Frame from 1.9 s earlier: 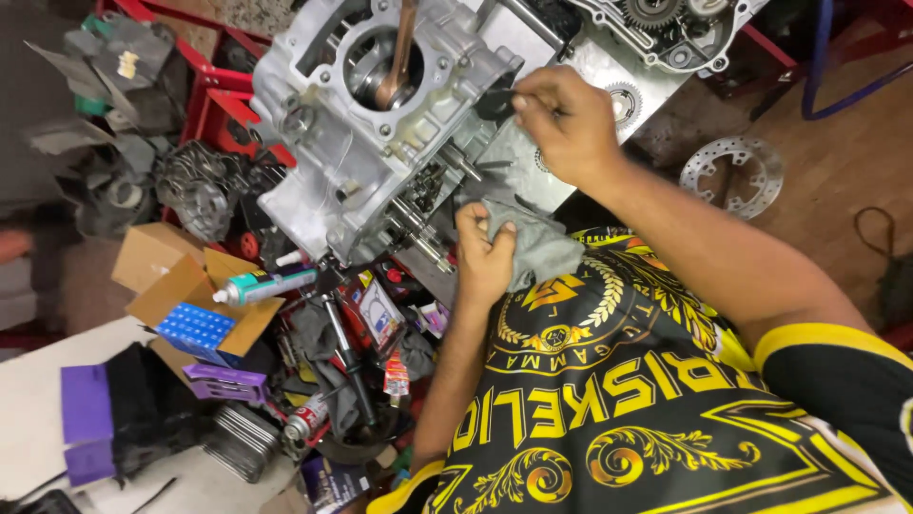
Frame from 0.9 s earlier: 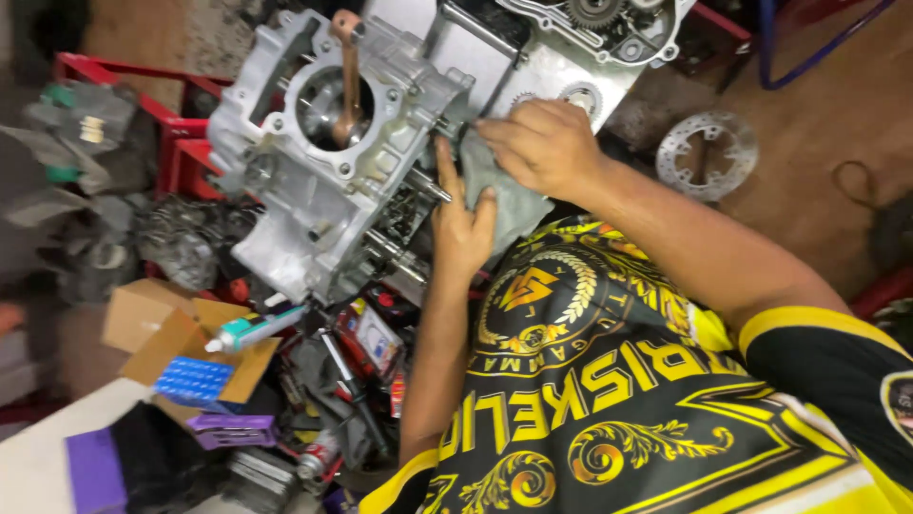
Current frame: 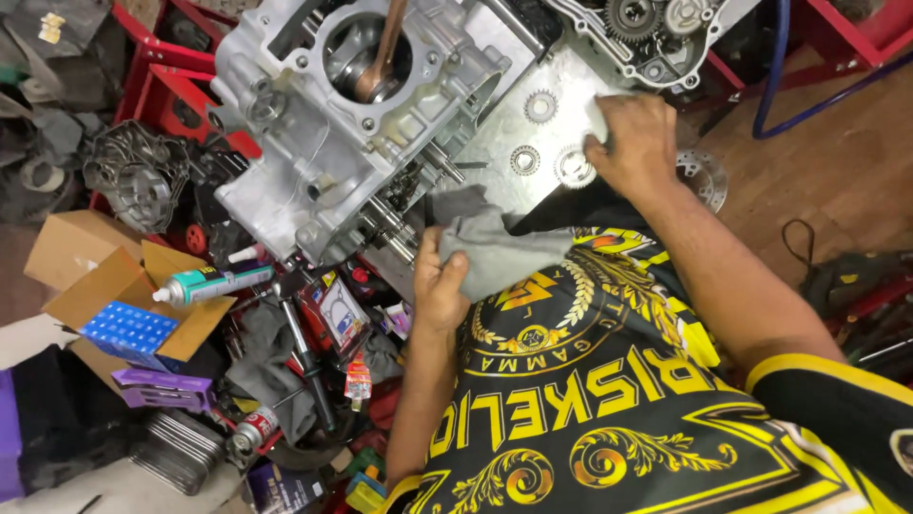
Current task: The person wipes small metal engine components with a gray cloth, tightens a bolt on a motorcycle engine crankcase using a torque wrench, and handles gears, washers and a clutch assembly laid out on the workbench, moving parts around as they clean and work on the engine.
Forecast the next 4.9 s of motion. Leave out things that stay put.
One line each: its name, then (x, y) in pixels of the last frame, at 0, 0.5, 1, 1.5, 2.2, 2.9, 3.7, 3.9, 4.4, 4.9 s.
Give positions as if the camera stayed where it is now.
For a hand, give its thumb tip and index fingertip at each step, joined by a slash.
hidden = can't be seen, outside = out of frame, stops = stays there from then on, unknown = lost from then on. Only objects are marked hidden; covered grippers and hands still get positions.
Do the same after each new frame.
gray cloth: (492, 246) (495, 256) (486, 222) (512, 234) (530, 262) (496, 282) (491, 267) (486, 266) (445, 266) (471, 267)
large steel gear: (573, 166) (571, 168) (537, 216) (534, 236) (542, 232) (520, 241) (519, 217) (507, 237) (500, 273) (504, 268)
left hand: (462, 257)/(455, 241) (457, 257)/(460, 246) (471, 237)/(471, 213) (504, 217)/(502, 205) (529, 246)/(507, 215) (489, 253)/(500, 250) (480, 244)/(484, 229) (482, 234)/(485, 224) (393, 218)/(429, 213) (454, 231)/(471, 256)
right hand: (587, 139)/(597, 99) (569, 205)/(566, 143) (530, 253)/(536, 184) (500, 265)/(514, 209) (542, 252)/(550, 207) (523, 298)/(523, 217) (509, 253)/(541, 191) (503, 282)/(516, 233) (514, 308)/(529, 294) (490, 295)/(505, 268)

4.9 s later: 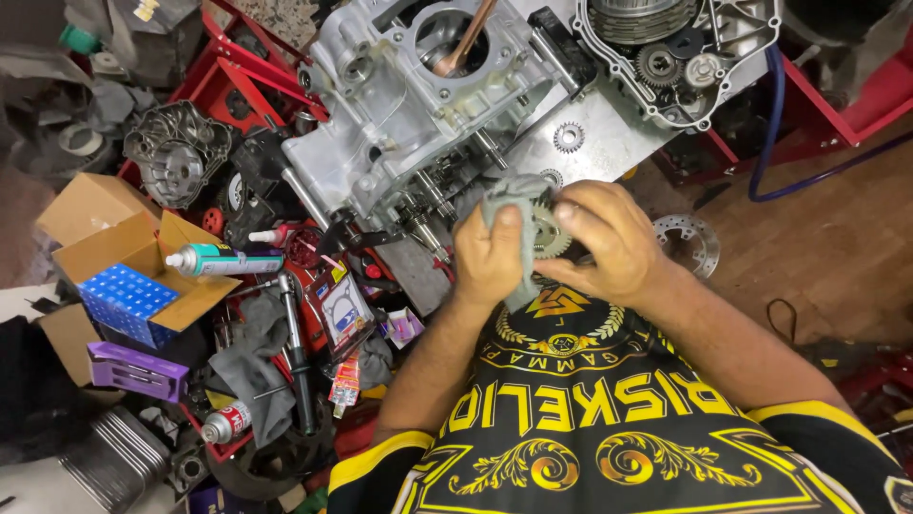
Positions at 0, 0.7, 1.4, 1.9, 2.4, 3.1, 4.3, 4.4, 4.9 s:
gray cloth: (514, 228) (493, 255) (481, 249) (384, 117) (405, 119) (384, 128) (368, 132) (363, 132) (377, 128)
large steel gear: (545, 231) (517, 234) (518, 239) (550, 130) (534, 105) (534, 100) (514, 98) (517, 97) (521, 94)
left hand: (507, 190)/(513, 221) (492, 200)/(495, 233) (500, 252)/(485, 249) (415, 143)/(358, 95) (407, 130)/(406, 127) (383, 136)/(386, 111) (365, 137)/(374, 106) (359, 138)/(371, 110) (372, 137)/(382, 106)
right hand: (528, 255)/(558, 212) (499, 269)/(510, 201) (504, 268)/(530, 212) (529, 162)/(573, 111) (518, 133)/(553, 94) (531, 121)/(546, 95) (503, 119)/(528, 88) (510, 122)/(526, 87) (517, 114)/(529, 82)

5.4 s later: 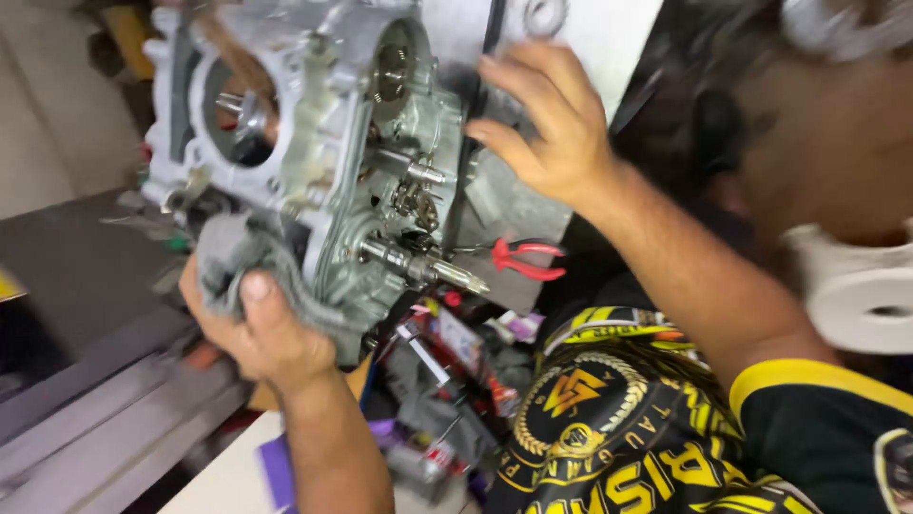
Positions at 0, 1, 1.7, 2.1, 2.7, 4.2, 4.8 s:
gray cloth: (242, 264) (489, 357) (829, 211) hidden hidden hidden hidden
left hand: (257, 281)/(219, 244) (514, 327)/(498, 321) (849, 264)/(772, 264) unknown
right hand: (474, 130)/(490, 64) (476, 432)/(495, 406) (848, 302)/(882, 281) unknown

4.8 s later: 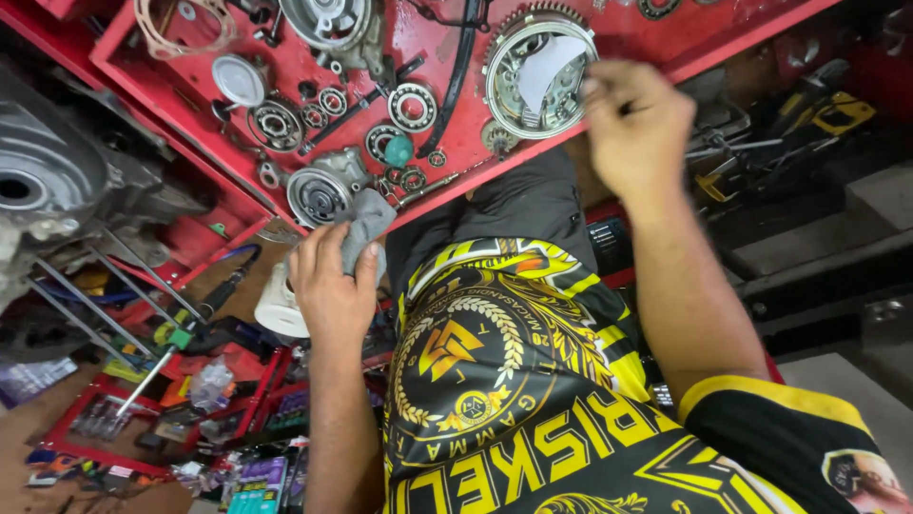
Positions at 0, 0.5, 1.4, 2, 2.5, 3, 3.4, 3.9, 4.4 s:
gray cloth: (365, 226) (345, 240) (346, 247) (371, 234) (376, 229) (378, 191) (389, 185) (375, 216) (374, 227)
curved metal plate: (546, 69) (545, 65) (584, 90) (612, 107) (627, 61) (587, 55) (576, 48) (562, 39) hidden
left hand: (371, 246)/(346, 226) (351, 260)/(328, 242) (355, 265)/(333, 249) (376, 253)/(350, 235) (385, 247)/(360, 230) (383, 222)/(378, 193) (402, 203)/(386, 185) (387, 229)/(371, 215) (383, 241)/(367, 224)
right hand: (589, 82)/(592, 74) (585, 61)/(589, 29) (544, 110)/(563, 117) (651, 118)/(661, 140) (675, 72)/(684, 95) (621, 60)/(641, 68) (550, 79)/(553, 84) (526, 89)/(524, 98) (542, 60)/(548, 78)

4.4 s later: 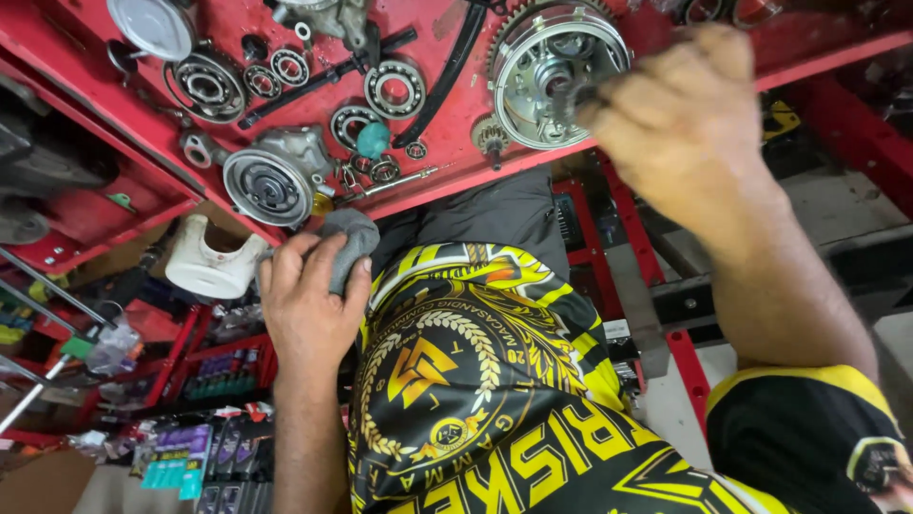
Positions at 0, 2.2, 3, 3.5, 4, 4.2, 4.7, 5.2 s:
gray cloth: (349, 240) (508, 68) (407, 165) (407, 151) (440, 144) (449, 128) (433, 107) (437, 102)
curved metal plate: hidden (633, 92) (618, 69) (692, 110) (674, 102) stops
left hand: (361, 256)/(341, 236) (525, 66)/(505, 43) (429, 157)/(416, 119) (449, 156)/(442, 126) (526, 146)/(535, 122) (533, 138)/(540, 123) (522, 138)/(521, 130) (526, 135)/(530, 127)
right hand: (586, 89)/(587, 110) (671, 84)/(676, 106) (594, 75)/(641, 55) (707, 104)/(712, 119) (691, 100)/(702, 105) (696, 98)/(709, 111) (697, 112)/(702, 115) (696, 107)/(698, 111)

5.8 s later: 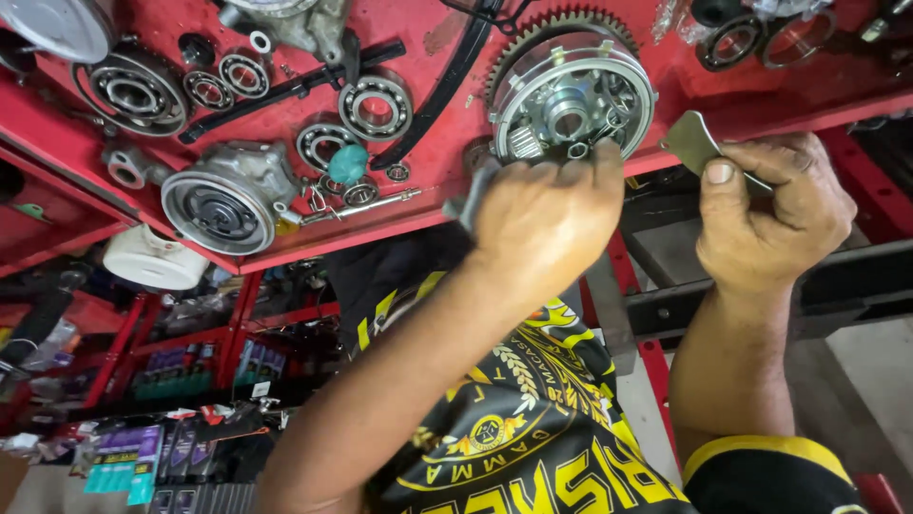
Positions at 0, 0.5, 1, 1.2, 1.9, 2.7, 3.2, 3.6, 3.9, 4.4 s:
gray cloth: (474, 193) (470, 180) (476, 177) (470, 164) (467, 294) (206, 453) (100, 467) (72, 395) (111, 364) outside
curved metal plate: (699, 146) (718, 157) (719, 185) (714, 188) (633, 169) hidden hidden hidden hidden hidden
left hand: (590, 177)/(598, 147) (587, 183)/(592, 164) (584, 183)/(574, 184) (568, 188)/(559, 182) (449, 245)/(428, 200) (160, 433)/(158, 405) (89, 461)/(112, 450) (68, 408)/(87, 397) (79, 366)/(108, 354) outside
right hand: (719, 154)/(728, 147) (733, 170)/(745, 165) (736, 201)/(739, 198) (733, 204)/(734, 200) (632, 189)/(652, 173) (198, 464)/(152, 470) (84, 475)/(51, 473) outside outside outside

